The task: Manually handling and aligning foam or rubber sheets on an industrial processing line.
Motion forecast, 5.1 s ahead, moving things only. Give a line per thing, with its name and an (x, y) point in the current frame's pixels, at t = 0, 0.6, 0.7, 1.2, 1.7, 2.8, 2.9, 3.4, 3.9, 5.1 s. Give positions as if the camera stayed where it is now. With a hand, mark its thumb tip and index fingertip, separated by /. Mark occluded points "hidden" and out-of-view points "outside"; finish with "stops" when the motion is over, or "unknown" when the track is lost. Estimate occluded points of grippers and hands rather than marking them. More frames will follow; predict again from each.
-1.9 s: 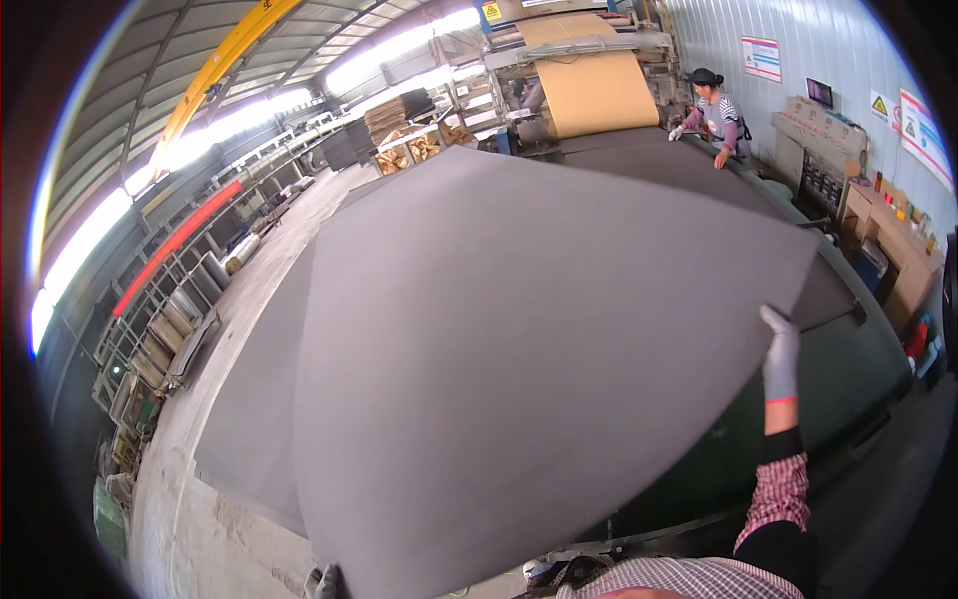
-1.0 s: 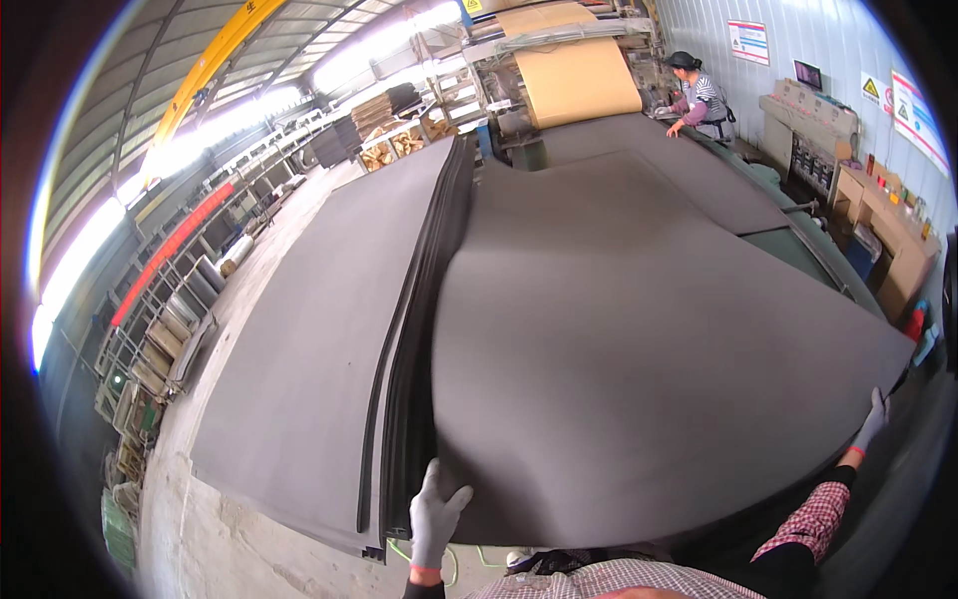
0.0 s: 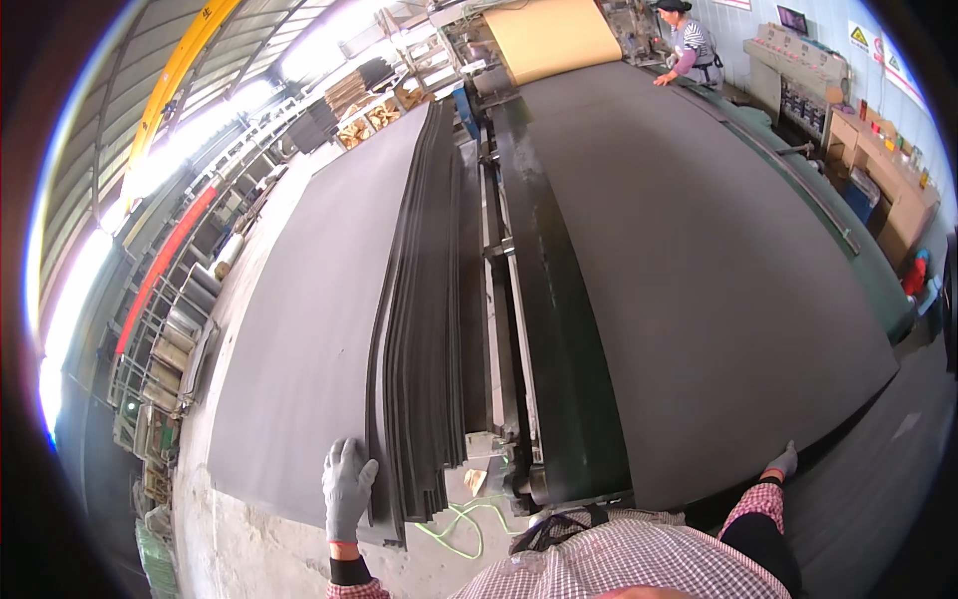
dark gray foam sheet: (689, 247) (698, 252) (696, 241) (692, 230) (540, 98) stops
dark gray foam sheet: (314, 285) (343, 268) (356, 291) (376, 312) (312, 346) (603, 282) (612, 285) (628, 280) (662, 290) (715, 245)
dark gray foam sheet: hidden (275, 370) (275, 370) (275, 370) (275, 370) (275, 370) (275, 370) (275, 370) (286, 324) (376, 355)
left hand: (368, 465)/(348, 444) (297, 474)/(290, 472) (388, 428)/(379, 426) (400, 487)/(380, 457) (286, 508)/(275, 521) (509, 487)/(483, 451) (519, 482)/(493, 445) (511, 471)/(494, 445) (344, 486)/(339, 468) (393, 447)/(365, 414)
right hand: (793, 439)/(785, 445) (784, 437)/(776, 446) (790, 431)/(782, 438) (785, 420)/(790, 422) (588, 361)/(579, 330) (850, 350)/(847, 336) (852, 354)/(848, 341) (806, 388)/(805, 383) (804, 447)/(805, 447) (844, 427)/(844, 429)

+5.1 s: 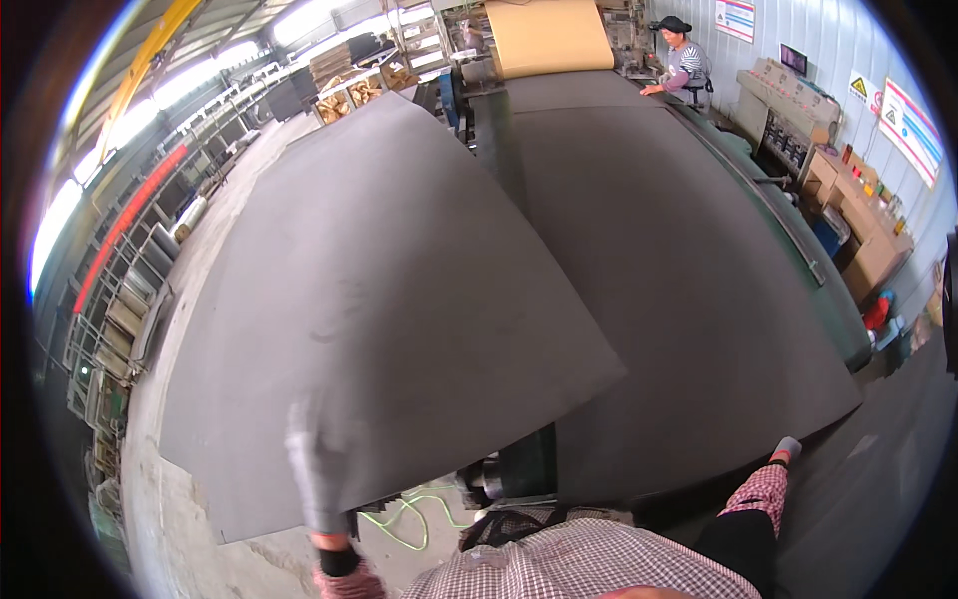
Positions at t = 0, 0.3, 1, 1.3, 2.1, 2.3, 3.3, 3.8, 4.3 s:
dark gray foam sheet: (674, 262) (658, 122) stops
dark gray foam sheet: (389, 314) (371, 299) (410, 291) (458, 295) (541, 259) (536, 272) (621, 289) (643, 260) (666, 267)
left hand: (352, 430)/(325, 391) (221, 471)/(206, 479) (324, 519)/(321, 527) (372, 554)/(360, 552) (529, 412)/(520, 398) (532, 454)/(538, 440) (563, 464)/(561, 450) (600, 431)/(590, 420) (335, 476)/(300, 437)
right hand: (782, 442)/(783, 444) (621, 420)/(606, 416) (644, 276)/(639, 275) (687, 266)/(689, 246) (813, 337)/(820, 329) (803, 376)/(811, 367) (823, 407)/(830, 403) (741, 398)/(739, 398) (771, 422)/(767, 435)

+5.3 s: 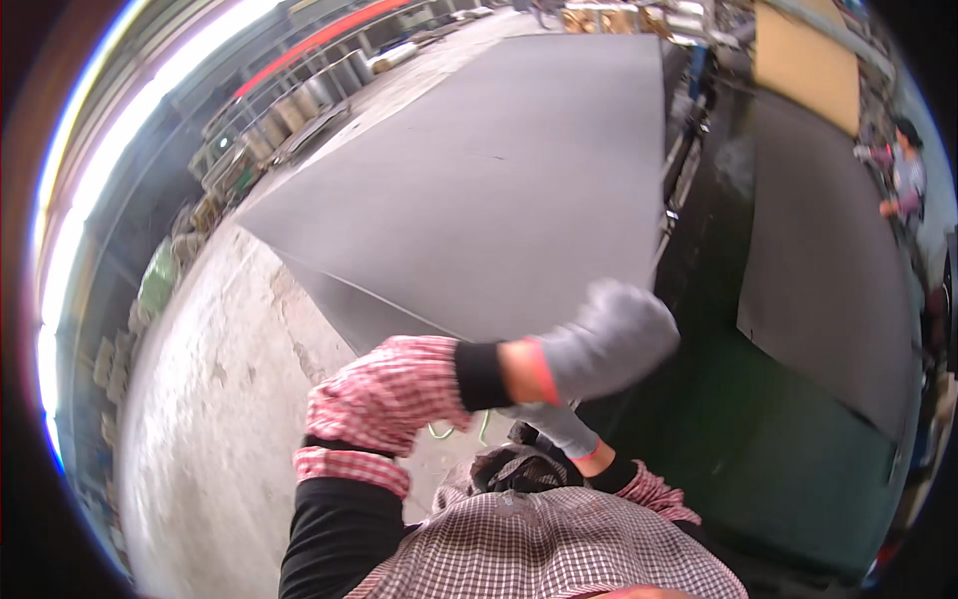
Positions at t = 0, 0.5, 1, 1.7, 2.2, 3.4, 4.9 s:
dark gray foam sheet: (501, 180) (567, 212) (672, 256) (833, 339) (841, 371) (834, 348) (848, 133)
dark gray foam sheet: (352, 314) (352, 314) (352, 314) (352, 314) (352, 314) (680, 198) (579, 204)
left hand: (611, 345)/(610, 331) (350, 274)/(334, 243) (370, 299)/(361, 284) (563, 318)/(557, 299) (622, 337)/(630, 295) (652, 311)/(674, 298) (412, 358)/(412, 358)
right hand: (506, 402)/(508, 363) (785, 375)/(784, 367) (800, 407)/(812, 397) (887, 511)/(895, 502) (779, 519)/(781, 522) (768, 506)/(768, 512) (807, 331)/(811, 324)

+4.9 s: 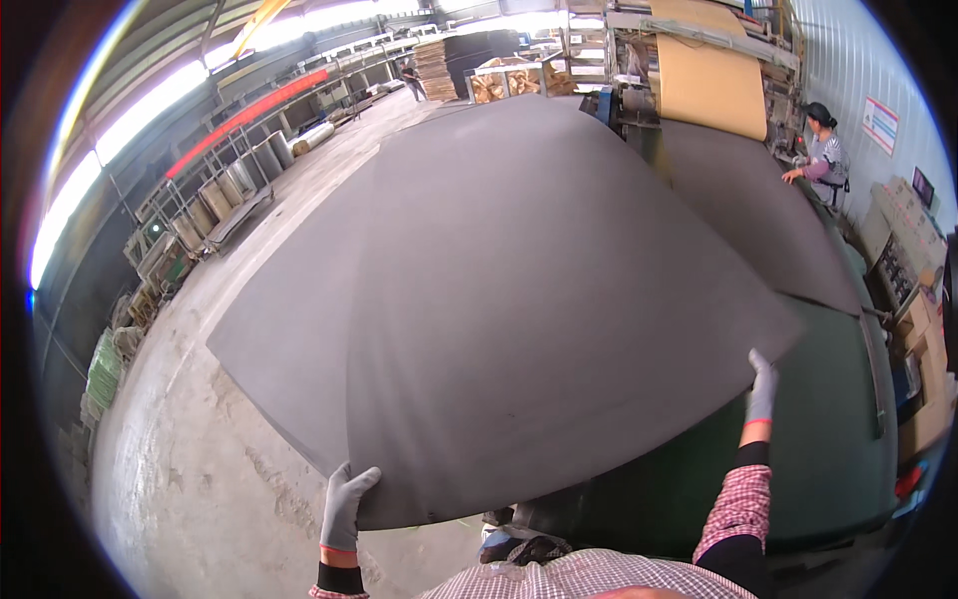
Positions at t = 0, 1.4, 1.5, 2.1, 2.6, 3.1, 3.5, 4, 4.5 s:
dark gray foam sheet: (524, 299) (780, 368) (779, 364) (765, 363) (745, 158) stops
dark gray foam sheet: (292, 322) (292, 322) (292, 322) (463, 197) (513, 247) (445, 280) (516, 305) (708, 336) (783, 332)
left hand: (372, 469)/(372, 467) (471, 440)/(453, 401) (440, 437)/(417, 392) (303, 423)/(287, 404) (672, 374)/(672, 364) (300, 395)/(275, 376) (333, 475)/(348, 471) (372, 445)/(376, 433) (644, 494)/(651, 473)
right hand: (756, 349)/(757, 341) (749, 558)/(745, 560) (746, 560)/(741, 562) (742, 552)/(735, 556) (741, 433)/(755, 424) (685, 365)/(676, 358) (813, 369)/(815, 358) (884, 437)/(887, 425) (752, 488)/(750, 484)

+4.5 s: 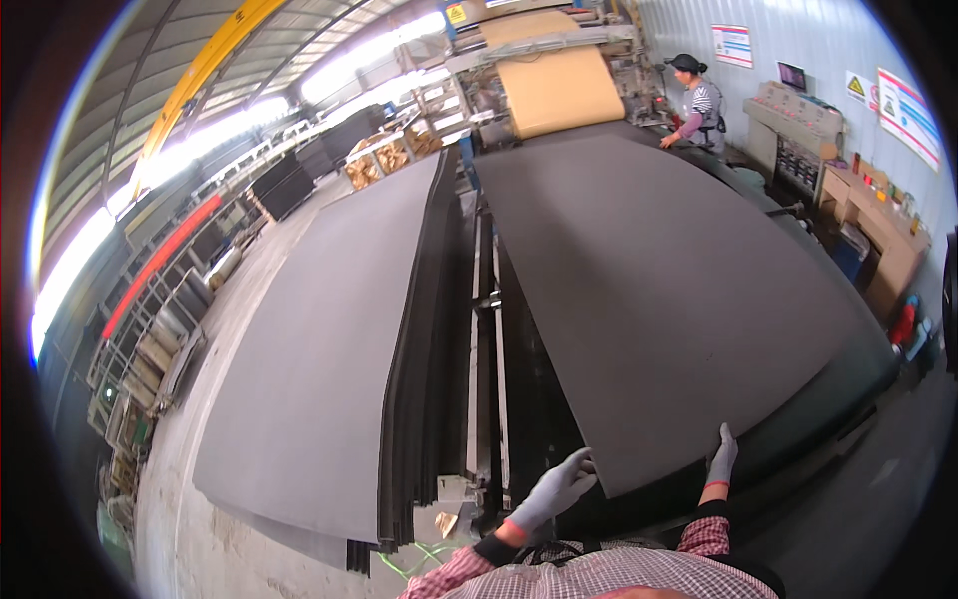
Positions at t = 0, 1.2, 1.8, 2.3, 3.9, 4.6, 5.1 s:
dark gray foam sheet: (659, 277) (689, 316) (696, 302) (564, 143) stops
dark gray foam sheet: (314, 329) (332, 322) (337, 309) (369, 353) (644, 281) (703, 314) (721, 268)
dark gray foam sheet: hidden hidden (353, 475) (353, 475) (365, 334) (411, 342) (452, 366)
left hand: (593, 479)/(593, 458) (336, 543)/(307, 512) (289, 496)/(286, 488) (598, 463)/(591, 412) (521, 366)/(523, 368) (362, 512)/(343, 491) (393, 513)/(364, 484)
right hand: (727, 423)/(724, 420) (746, 492)/(743, 502) (761, 479)/(759, 482) (617, 400)/(623, 381) (766, 370)/(766, 364) (768, 464)/(768, 466) (771, 487)/(771, 489)

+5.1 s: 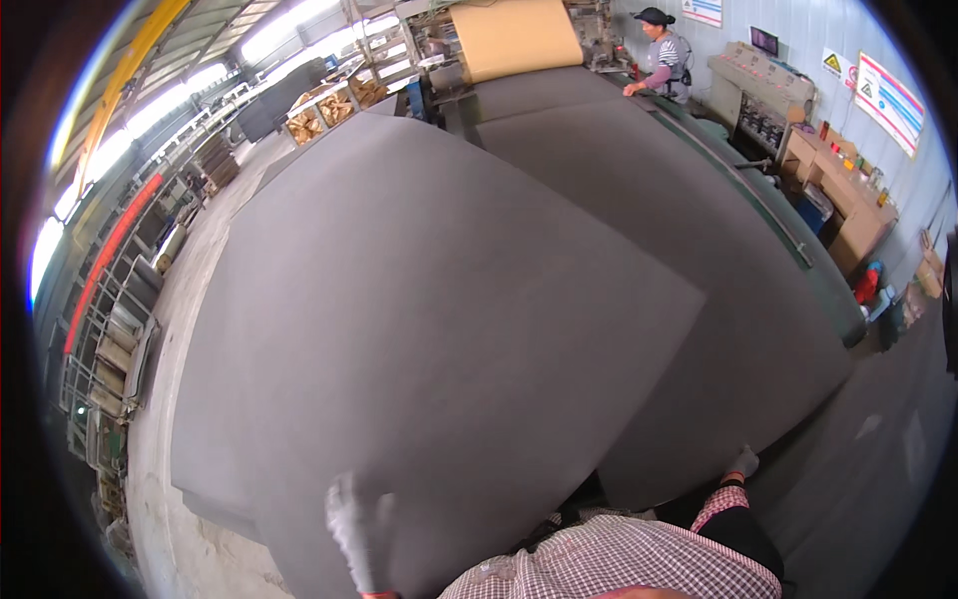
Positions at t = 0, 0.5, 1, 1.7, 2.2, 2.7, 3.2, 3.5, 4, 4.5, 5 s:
dark gray foam sheet: (704, 225) (646, 223) (646, 223) (646, 223) (646, 223) (646, 223) (646, 223) (646, 223) (646, 223) (646, 223) hidden
dark gray foam sheet: (427, 329) (390, 352) (390, 334) (518, 276) (612, 217) (647, 232) (662, 242) (676, 261) (660, 238) (642, 228) (642, 228)
dark gray foam sheet: (207, 404) (207, 404) (207, 404) (207, 404) (207, 404) (207, 404) (277, 302) (332, 271) (351, 311) (379, 327) (432, 305)
left hand: (386, 504)/(349, 476) (291, 558)/(296, 564) (294, 561)/(293, 564) (321, 524)/(322, 518) (530, 391)/(529, 393) (370, 481)/(330, 459) (281, 493)/(275, 479) (376, 410)/(376, 402) (383, 435)/(358, 412) (253, 533)/(254, 550) (280, 519)/(281, 522)
right hand: (747, 439)/(746, 442) (703, 400)/(718, 395) (598, 398)/(606, 390) (730, 323)/(734, 309) (749, 360)/(746, 354) (730, 395)/(723, 400) (731, 420)/(728, 422) (745, 423)/(747, 427) (750, 437)/(750, 434) (680, 415)/(685, 412) (621, 327)/(616, 322)

